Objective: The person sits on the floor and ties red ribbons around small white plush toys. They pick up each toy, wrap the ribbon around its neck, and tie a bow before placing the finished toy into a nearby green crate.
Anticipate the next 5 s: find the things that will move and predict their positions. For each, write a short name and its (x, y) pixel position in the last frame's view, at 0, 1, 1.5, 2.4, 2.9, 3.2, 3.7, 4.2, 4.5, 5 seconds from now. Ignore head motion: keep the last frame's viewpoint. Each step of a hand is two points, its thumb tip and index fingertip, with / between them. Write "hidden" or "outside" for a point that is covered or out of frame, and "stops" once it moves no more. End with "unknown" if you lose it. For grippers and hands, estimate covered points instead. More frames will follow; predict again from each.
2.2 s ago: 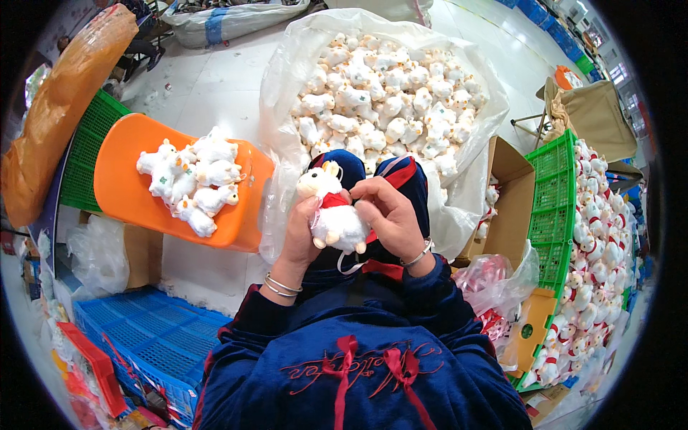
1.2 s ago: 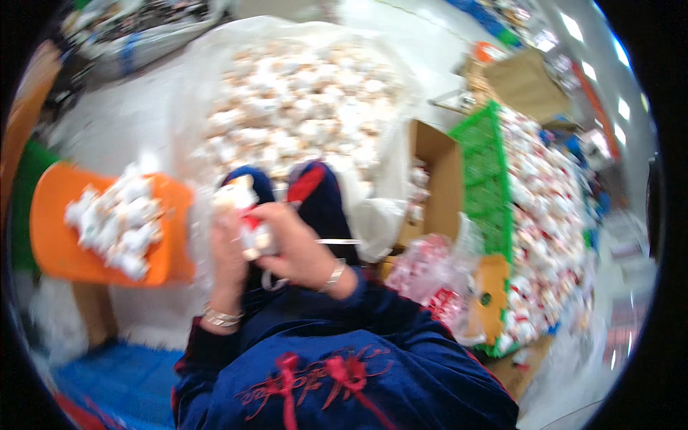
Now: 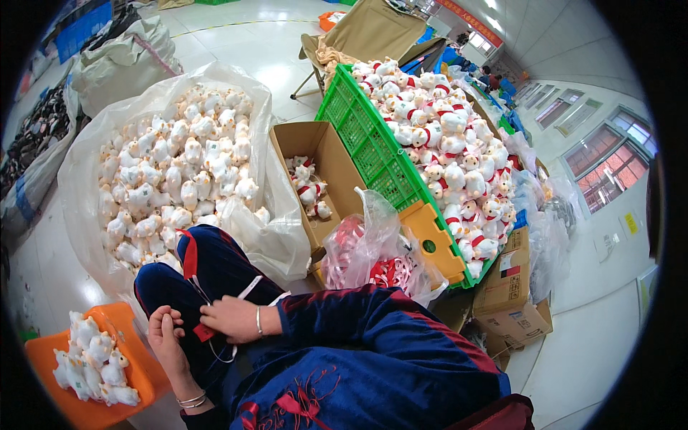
red fabric band with white ribbon ties: (204, 331) (208, 259) (178, 292) (171, 295) (160, 289) (151, 311) (160, 303) (156, 303) (156, 304) (152, 320)
red fabric band with white ribbon ties: hidden hidden hidden hidden hidden hidden hidden (401, 243) (405, 218) (239, 247)
left hand: (165, 314)/(167, 306) (168, 327)/(169, 320) (194, 308)/(192, 297) (176, 322)/(179, 319) (162, 317)/(166, 310) (147, 323)/(152, 314) (152, 321)/(157, 314) (152, 318)/(159, 314) (154, 320)/(158, 316) (151, 336)/(154, 328)
right hand: (232, 341)/(204, 319) (207, 259)/(197, 274) (171, 294)/(162, 301) (179, 239)/(168, 262) (202, 258)/(198, 261) (341, 190)/(337, 190) (374, 270)/(378, 265) (410, 245)/(405, 243) (414, 210)/(405, 212) (280, 194)/(252, 197)

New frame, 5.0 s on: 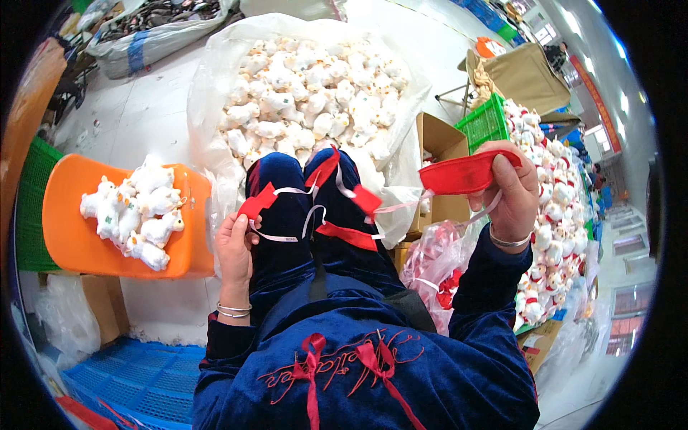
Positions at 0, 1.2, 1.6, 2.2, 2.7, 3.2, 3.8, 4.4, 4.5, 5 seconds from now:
red fabric band with white ribbon ties: (256, 202) (298, 203) (307, 207) (308, 217) stops
red fabric band with white ribbon ties: (464, 174) (489, 255) (466, 275) stops
left hand: (241, 216)/(249, 210) (286, 200)/(297, 203) (303, 225)/(299, 223) (281, 399)/(380, 370) unknown
right hand: (500, 160)/(475, 150) (500, 249)/(501, 247) (398, 244)/(396, 237) unknown

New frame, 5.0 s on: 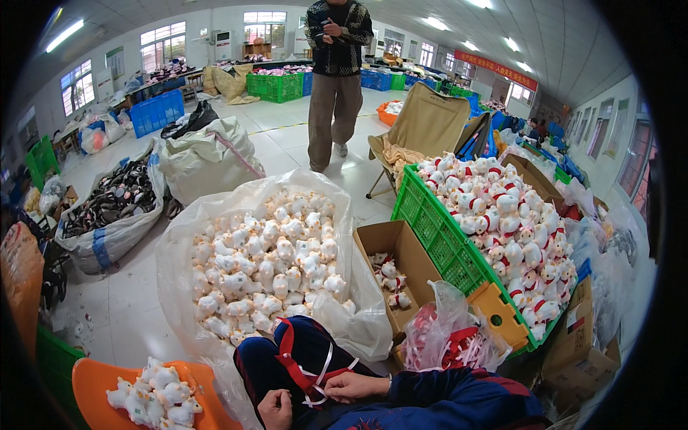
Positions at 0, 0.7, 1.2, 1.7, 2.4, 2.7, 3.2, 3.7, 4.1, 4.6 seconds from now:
left hand: (285, 393)/(287, 392) (285, 393)/(287, 391) (293, 391)/(294, 391) (285, 394)/(287, 392) (277, 405)/(278, 403) (337, 402)/(335, 389) (372, 398)/(371, 372) (345, 416)/(333, 382) (330, 419)/(322, 423) outside
right hand: (326, 393)/(330, 398) (326, 393)/(331, 398) (341, 389)/(343, 393) (400, 360)/(403, 363) (414, 363)/(407, 375) (436, 363)/(420, 379) (430, 375)/(414, 386) (398, 367)/(389, 379) (439, 415)/(427, 410) (395, 407)/(388, 400)

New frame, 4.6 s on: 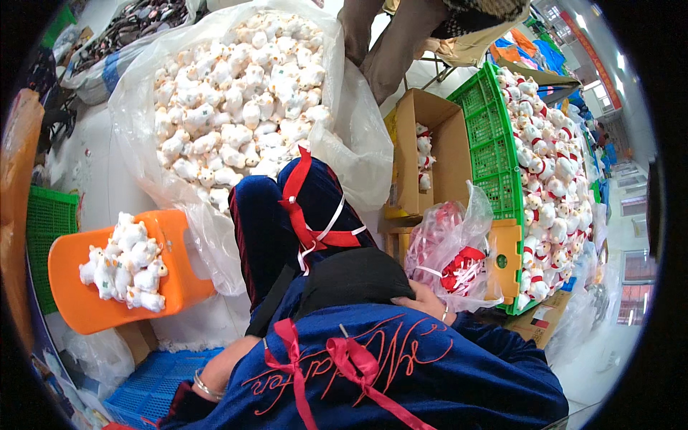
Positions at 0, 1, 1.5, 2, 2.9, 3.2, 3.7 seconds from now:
left hand: (279, 355)/(279, 346) (395, 301)/(394, 288) (414, 309)/(409, 301) (413, 309)/(410, 303) (325, 267)/(327, 265) (344, 273)/(352, 266) (366, 302)/(384, 288)
right hand: (392, 301)/(387, 289) (415, 323)/(416, 324) (421, 320)/(426, 318) (403, 323)/(406, 324) (399, 294)/(406, 278) (406, 273)/(407, 266) (398, 270)/(399, 266)

